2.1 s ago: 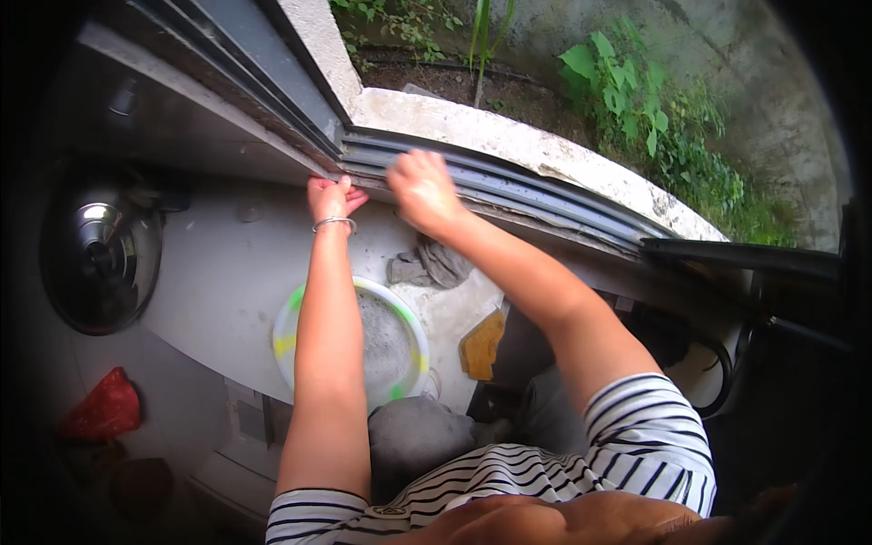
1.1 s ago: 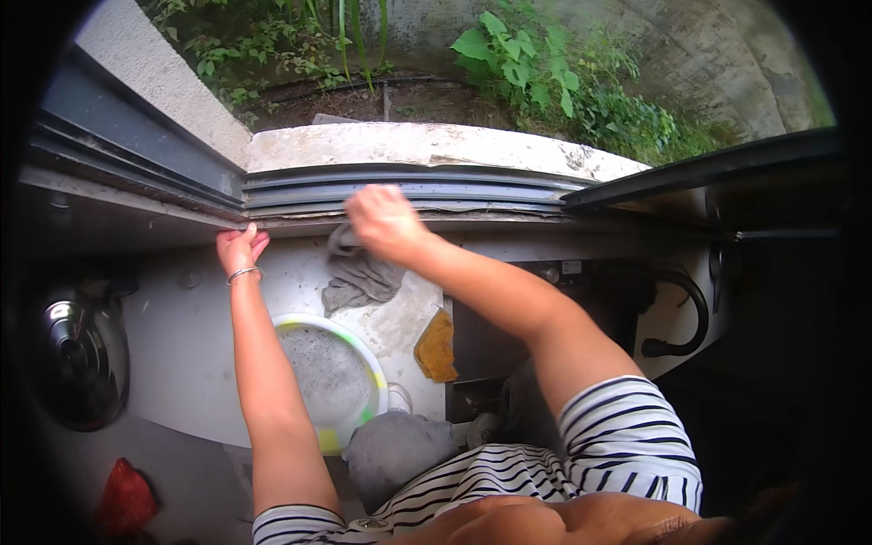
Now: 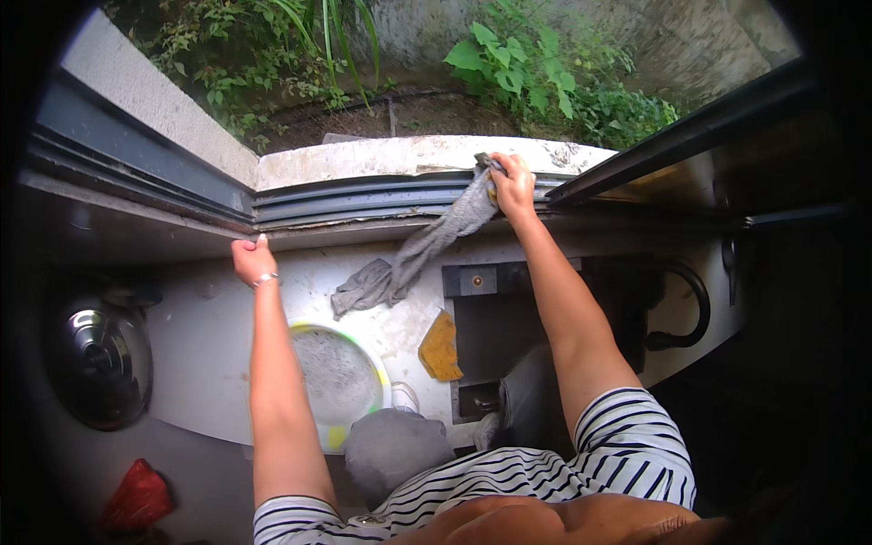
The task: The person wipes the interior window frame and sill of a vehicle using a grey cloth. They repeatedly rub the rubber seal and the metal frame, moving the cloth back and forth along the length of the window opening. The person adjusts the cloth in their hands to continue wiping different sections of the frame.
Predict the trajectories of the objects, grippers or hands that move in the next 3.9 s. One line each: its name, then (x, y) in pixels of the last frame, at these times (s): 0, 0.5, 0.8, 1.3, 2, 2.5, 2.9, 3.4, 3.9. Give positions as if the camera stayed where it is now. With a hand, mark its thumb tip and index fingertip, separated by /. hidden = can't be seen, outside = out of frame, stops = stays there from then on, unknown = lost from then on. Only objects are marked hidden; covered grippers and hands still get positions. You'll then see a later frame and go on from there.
grey cloth: (425, 245) (446, 232) (449, 228) (441, 240) (443, 229) (447, 228) (441, 236) (474, 229) (487, 222)
left hand: (260, 237)/(250, 246) (416, 210)/(382, 211) (398, 207)/(382, 207) (374, 195)/(368, 199) (389, 207)/(362, 207) (383, 204)/(377, 208) (413, 166)/(402, 143) (435, 205)/(426, 209) (474, 251)/(453, 233)
right hand: (493, 171)/(493, 158) (484, 174)/(489, 160) (481, 172)/(484, 164) (477, 167)/(479, 159) (474, 174)/(479, 162) (476, 178)/(483, 164) (475, 178)/(482, 164) (509, 193)/(513, 181) (524, 181)/(519, 174)

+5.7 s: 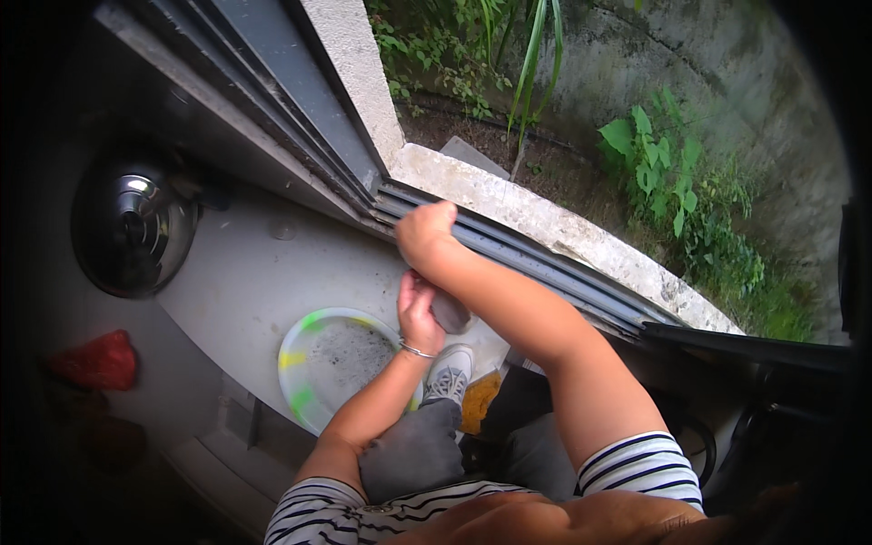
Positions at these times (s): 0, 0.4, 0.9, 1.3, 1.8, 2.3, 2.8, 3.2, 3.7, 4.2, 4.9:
grey cloth: (451, 311) (428, 296) (463, 316) (442, 308) (519, 336) (512, 319) (437, 314) (492, 345) (561, 328) (549, 321) (512, 330)
left hand: (427, 282)/(425, 268) (401, 276)/(397, 266) (453, 295)/(452, 282) (431, 285)/(425, 274) (519, 335)/(519, 320) (508, 321)/(505, 306) (428, 283)/(421, 271) (504, 330)/(504, 317) (545, 359)/(555, 332) (510, 262)/(510, 245) (504, 259)/(512, 253)
right hand: (414, 245)/(415, 243) (384, 210)/(385, 204) (440, 254)/(439, 246) (405, 229)/(407, 227) (519, 278)/(518, 276) (511, 264)/(512, 263) (395, 231)/(398, 224) (487, 268)/(490, 263) (578, 285)/(573, 265) (576, 289)/(581, 271) (525, 268)/(525, 259)

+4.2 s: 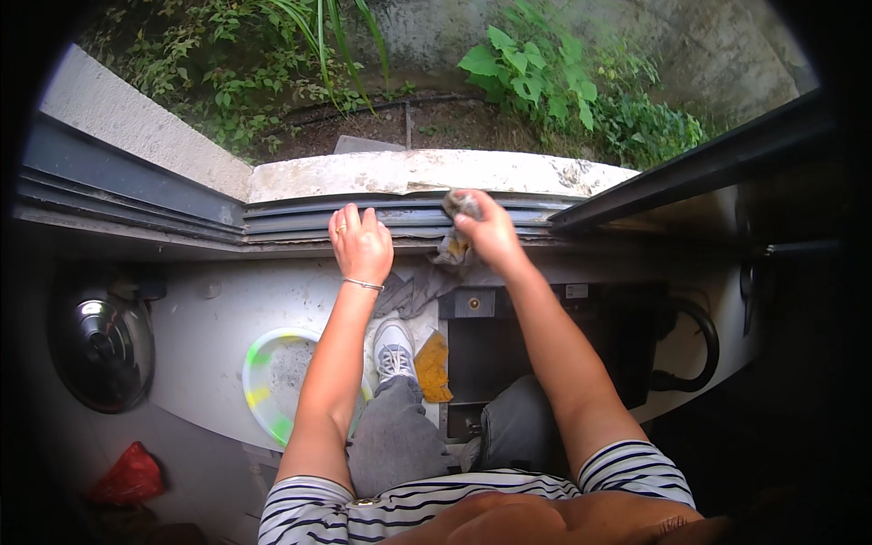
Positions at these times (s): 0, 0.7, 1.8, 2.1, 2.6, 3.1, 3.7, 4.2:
grey cloth: (444, 262) (410, 285) (459, 247) stops
left hand: (379, 223)/(371, 209) (375, 223)/(382, 215) (374, 206)/(368, 198) (354, 168)/(339, 158) (379, 212)/(361, 213) (382, 207)/(377, 210) (386, 212)/(361, 215) (362, 203)/(355, 203)
right hand: (455, 219)/(455, 199) (395, 222)/(391, 214) (482, 213)/(479, 202) stops

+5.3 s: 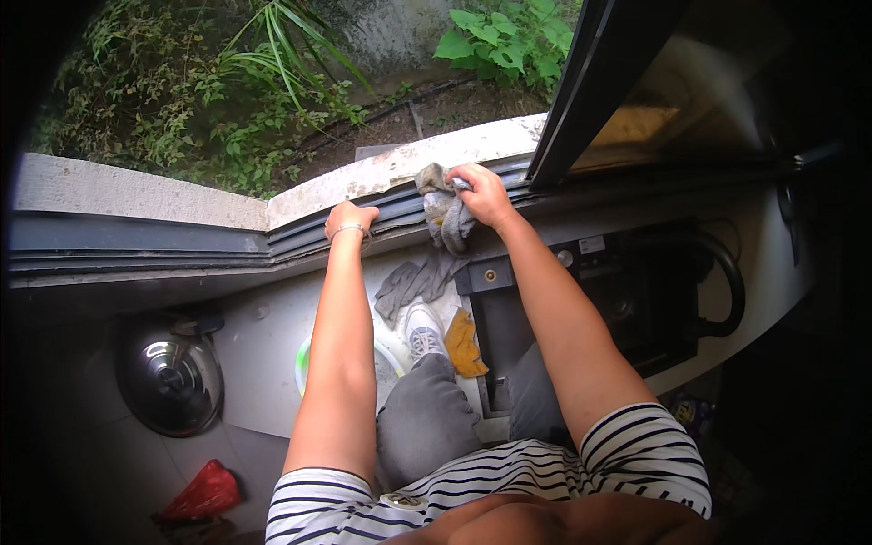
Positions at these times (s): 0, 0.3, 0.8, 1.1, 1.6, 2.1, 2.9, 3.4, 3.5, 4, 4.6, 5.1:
grey cloth: (443, 229) (441, 224) (445, 225) (444, 227) (453, 222) (475, 239) (473, 251) (508, 261) (515, 263) (516, 259) (530, 252) (516, 253)
left hand: (371, 214)/(354, 216) (356, 188)/(356, 190) (370, 215)/(347, 218) (367, 212)/(360, 215) (357, 188)/(351, 185) (430, 214)/(410, 220) (489, 274)/(462, 218) (510, 274)/(507, 249) (516, 275)/(514, 248) (510, 273)/(519, 248) (527, 269)/(534, 245) (513, 266)/(518, 242)
right hand: (462, 192)/(453, 180) (458, 190)/(447, 180) (462, 193)/(452, 181) (463, 192)/(453, 180) (470, 182)/(464, 170) (510, 215)/(512, 201) (495, 205)/(492, 194) (515, 207)/(516, 203) (522, 207)/(525, 201) (528, 198)/(524, 195) (530, 201)/(525, 199) (516, 195)/(502, 190)

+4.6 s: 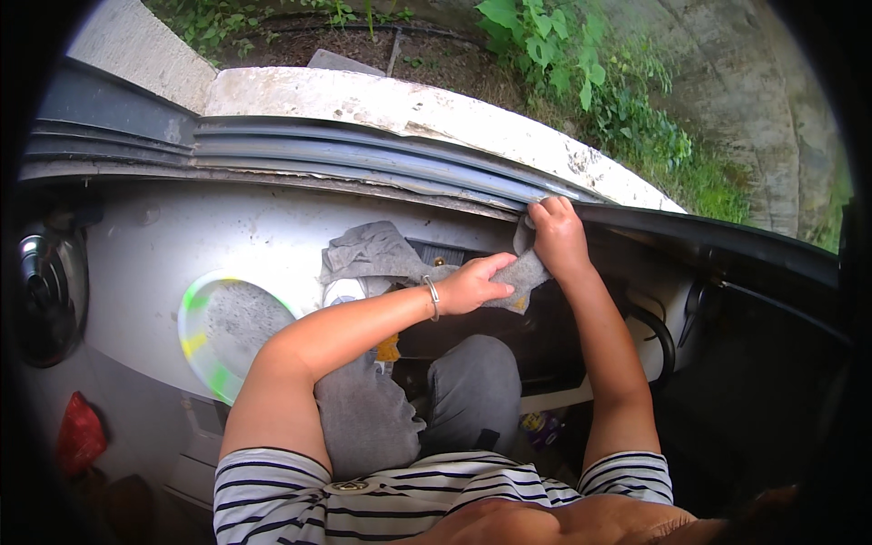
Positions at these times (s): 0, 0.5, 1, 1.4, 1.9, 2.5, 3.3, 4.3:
grey cloth: (518, 272) (505, 267) (482, 260) (479, 265) (452, 258) (442, 262) (397, 238) (430, 229)
left hand: (512, 290)/(519, 264) (499, 282)/(504, 253) (487, 287)/(489, 254) (480, 288)/(486, 254) (459, 284)/(466, 247) (449, 283)/(453, 257) (373, 180)/(352, 173) (353, 156)/(343, 161)
right hand: (539, 222)/(537, 219) (528, 209)/(522, 199) (505, 218)/(501, 198) (504, 214)/(499, 206) (456, 193)/(454, 170) (458, 200)/(456, 192) (421, 189)/(429, 175) (487, 179)/(489, 161)

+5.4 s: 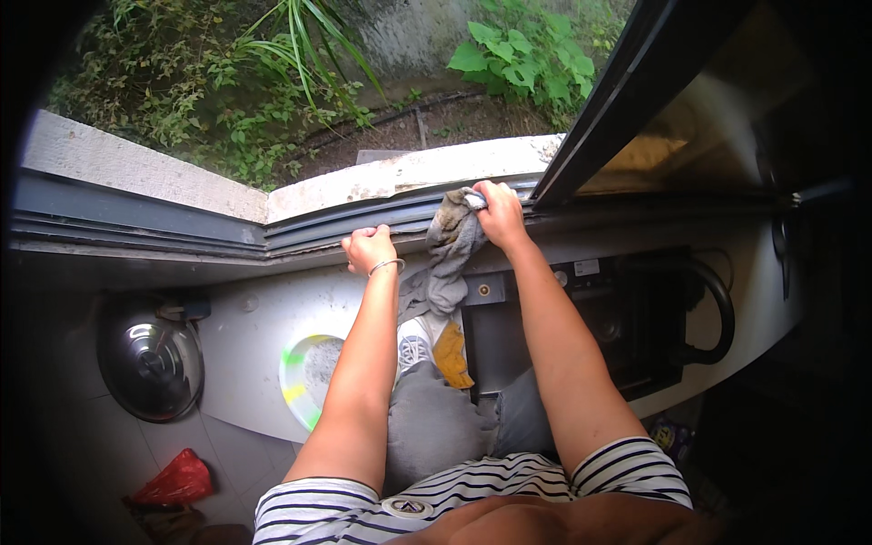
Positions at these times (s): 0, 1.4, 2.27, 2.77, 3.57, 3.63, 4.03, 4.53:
grey cloth: (447, 256) (408, 234) (469, 264) (496, 260) (515, 260) (517, 261) (479, 275) (482, 266)
left hand: (384, 227)/(373, 233) (424, 300)/(417, 272) (459, 265)/(460, 246) (479, 259)/(491, 231) (494, 262)/(505, 231) (494, 262)/(505, 231) (462, 277)/(474, 248) (461, 272)/(472, 239)
right hand: (480, 205)/(476, 190) (423, 182)/(429, 167) (490, 198)/(484, 195) (527, 184)/(524, 178) (539, 177)/(544, 177) (545, 176)/(550, 177) (500, 196)/(504, 196) (488, 197)/(491, 196)

